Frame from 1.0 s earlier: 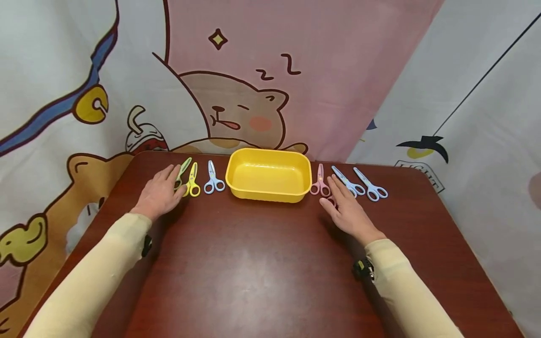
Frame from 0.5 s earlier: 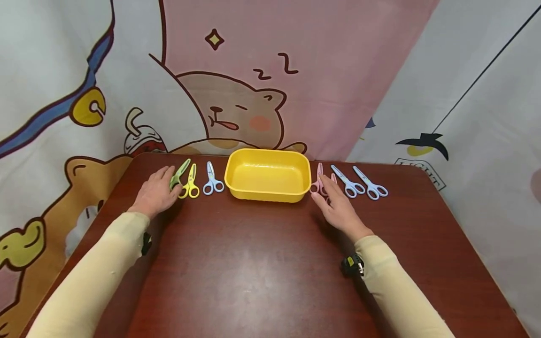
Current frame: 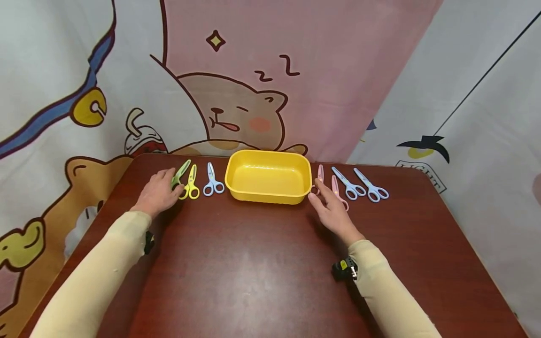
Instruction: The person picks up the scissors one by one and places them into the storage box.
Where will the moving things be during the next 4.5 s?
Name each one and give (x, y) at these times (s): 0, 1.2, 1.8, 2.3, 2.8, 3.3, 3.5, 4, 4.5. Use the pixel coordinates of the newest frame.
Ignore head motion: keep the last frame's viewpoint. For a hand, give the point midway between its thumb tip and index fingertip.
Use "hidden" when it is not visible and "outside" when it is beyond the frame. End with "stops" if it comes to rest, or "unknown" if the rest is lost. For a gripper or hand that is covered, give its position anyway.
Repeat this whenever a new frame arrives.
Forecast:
left hand: (182, 177) (176, 185) (176, 185) (177, 184) (173, 183) stops

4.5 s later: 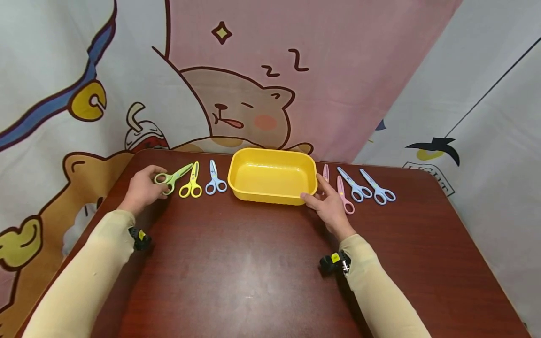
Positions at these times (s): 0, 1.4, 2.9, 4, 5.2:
green scissors: (173, 177) (183, 168) (209, 159) (235, 156) (258, 156)
left hand: (172, 181) (181, 170) (206, 161) (232, 157) (254, 153)

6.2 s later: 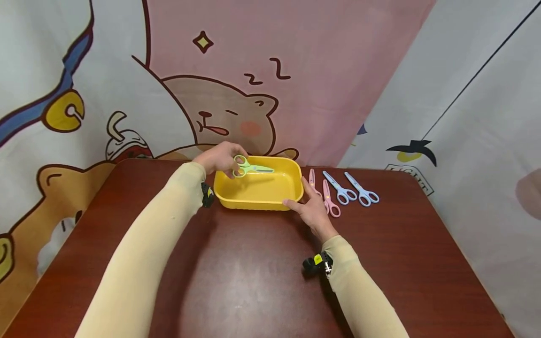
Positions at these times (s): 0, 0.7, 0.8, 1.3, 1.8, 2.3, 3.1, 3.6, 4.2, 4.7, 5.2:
green scissors: (251, 168) (251, 172) (250, 172) (249, 173) (248, 179) stops
left hand: (249, 164) (248, 169) (247, 170) (246, 171) (248, 172) (252, 175) (252, 180) (249, 175) (244, 172) (238, 171) (227, 170)

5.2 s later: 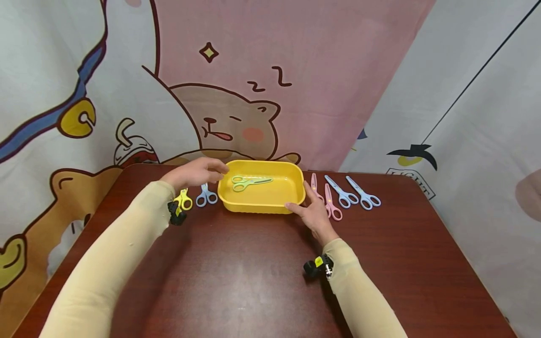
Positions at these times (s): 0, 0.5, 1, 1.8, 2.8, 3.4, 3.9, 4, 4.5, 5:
yellow scissors: (183, 196) (183, 196) (183, 196) (183, 196) (183, 196) (196, 190) stops
left hand: (231, 174) (218, 176) (206, 180) (193, 186) (188, 196) (190, 199) stops

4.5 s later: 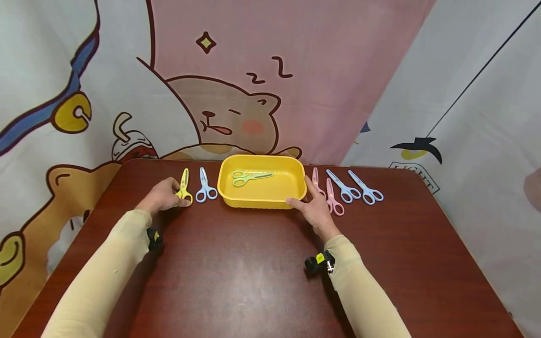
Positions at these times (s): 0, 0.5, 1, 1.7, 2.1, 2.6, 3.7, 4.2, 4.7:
yellow scissors: (183, 188) (183, 187) (182, 186) (186, 188) (183, 186) (182, 181) (186, 174) (190, 172) (199, 172)
left hand: (189, 197) (189, 197) (189, 199) (187, 195) (186, 193) (184, 188) (188, 179) (192, 176) (201, 176)

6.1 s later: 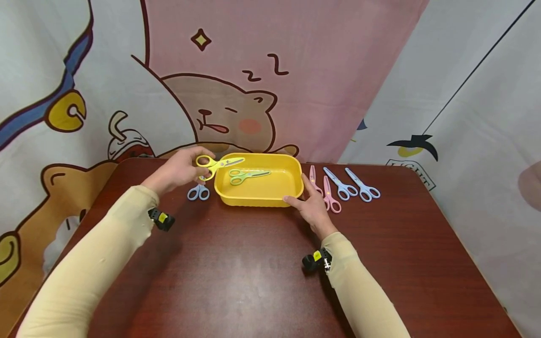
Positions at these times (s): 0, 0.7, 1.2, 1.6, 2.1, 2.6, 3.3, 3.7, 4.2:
yellow scissors: (217, 165) (228, 164) (236, 163) (243, 164) (249, 166) (251, 169) (251, 172) stops
left hand: (217, 165) (229, 163) (236, 162) (243, 162) (249, 163) (252, 164) (251, 167) (251, 174) (250, 177)

